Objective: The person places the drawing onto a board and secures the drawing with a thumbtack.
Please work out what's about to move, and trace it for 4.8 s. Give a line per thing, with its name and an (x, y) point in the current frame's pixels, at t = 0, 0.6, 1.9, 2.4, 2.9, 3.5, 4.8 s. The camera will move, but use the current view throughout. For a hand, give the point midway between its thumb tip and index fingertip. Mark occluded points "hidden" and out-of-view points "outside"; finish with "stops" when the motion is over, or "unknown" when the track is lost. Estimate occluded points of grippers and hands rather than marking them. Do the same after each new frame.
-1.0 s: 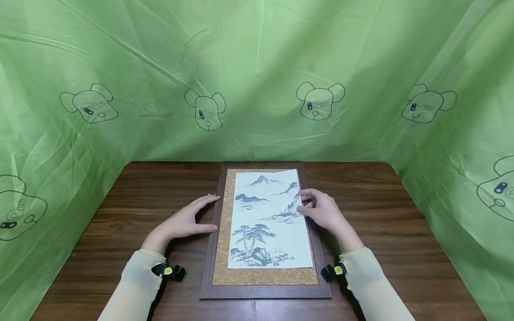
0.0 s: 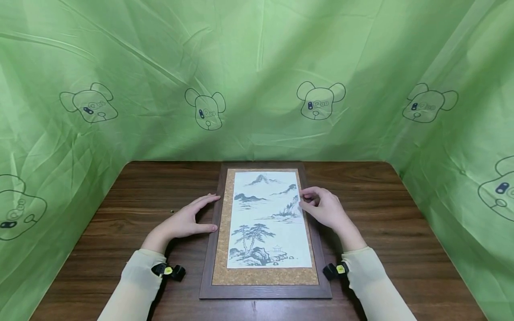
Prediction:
right hand: (300, 200) (294, 215) stops

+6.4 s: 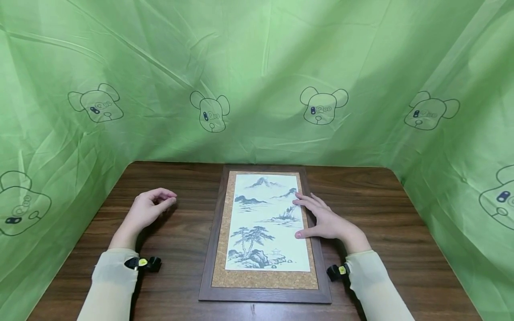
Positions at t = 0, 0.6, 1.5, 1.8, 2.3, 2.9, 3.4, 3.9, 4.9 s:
small metal thumbtack: (175, 197) (180, 196) (241, 173) (255, 173) (263, 175) (263, 177) stops
left hand: (172, 200) (176, 197) (239, 173) (253, 174) (262, 176) (262, 177) stops

